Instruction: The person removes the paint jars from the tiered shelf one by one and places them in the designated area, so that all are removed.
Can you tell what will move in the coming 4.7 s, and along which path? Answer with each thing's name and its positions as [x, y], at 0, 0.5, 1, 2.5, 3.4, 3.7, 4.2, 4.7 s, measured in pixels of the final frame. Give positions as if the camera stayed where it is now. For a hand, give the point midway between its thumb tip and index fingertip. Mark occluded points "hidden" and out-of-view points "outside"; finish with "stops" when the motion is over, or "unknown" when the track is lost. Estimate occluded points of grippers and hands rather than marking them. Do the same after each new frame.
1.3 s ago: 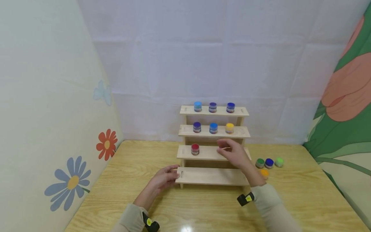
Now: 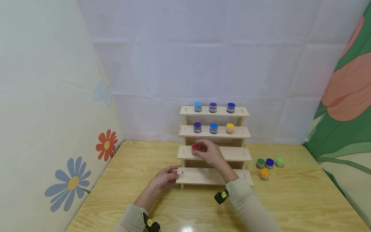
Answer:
red paint jar: [195, 150] [196, 150] [201, 149] [258, 159] [275, 166] [277, 169] [278, 172] [276, 173]
right hand: [182, 147] [182, 148] [187, 147] [242, 155] [259, 163] [261, 165] [262, 170] [261, 170]

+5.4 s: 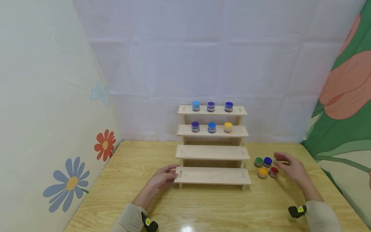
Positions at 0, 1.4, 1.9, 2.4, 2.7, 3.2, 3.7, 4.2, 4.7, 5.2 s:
yellow paint jar: [228, 127] [228, 127] [228, 127] [228, 127] [230, 127] [242, 130] [257, 138] [270, 148] [277, 157] [283, 164]
right hand: [259, 156] [220, 123] [215, 123] [214, 125] [215, 125] [226, 127] [241, 135] [254, 144] [261, 153] [266, 160]

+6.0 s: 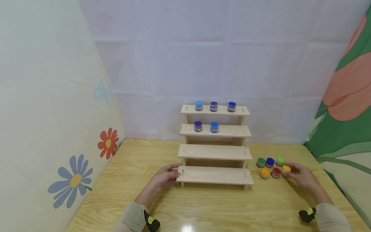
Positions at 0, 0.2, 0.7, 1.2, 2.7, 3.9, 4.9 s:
bright blue paint jar: [214, 127] [214, 127] [214, 127] [214, 127] [214, 127] [215, 127] [230, 132]
right hand: [270, 167] [270, 167] [269, 167] [267, 151] [218, 126] [202, 125] [215, 131]

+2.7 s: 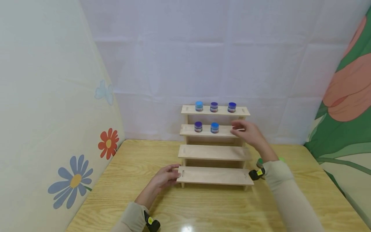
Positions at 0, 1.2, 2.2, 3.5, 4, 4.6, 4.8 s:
bright blue paint jar: [214, 128] [215, 128] [230, 133] [268, 173] [272, 182] [270, 187] [269, 187]
right hand: [218, 127] [202, 125] [215, 132] [252, 170] [256, 179] [254, 183] [254, 184]

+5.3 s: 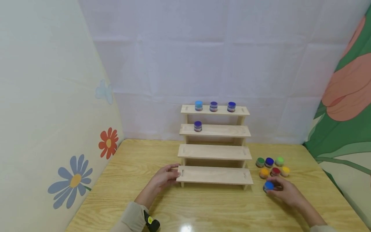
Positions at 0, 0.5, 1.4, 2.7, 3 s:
right hand: [253, 184] [247, 160] [206, 129] [186, 124] [184, 125]

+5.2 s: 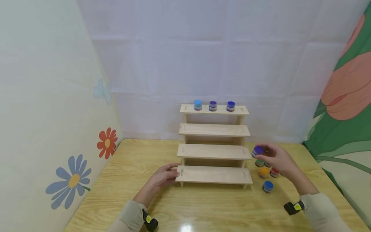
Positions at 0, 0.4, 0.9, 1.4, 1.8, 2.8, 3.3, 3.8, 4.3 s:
dark purple paint jar: [257, 152] [271, 161] [280, 168] [280, 175] [280, 181] [279, 183] stops
right hand: [243, 150] [256, 157] [264, 165] [265, 173] [264, 178] [265, 175] [255, 143] [240, 119] [227, 107]

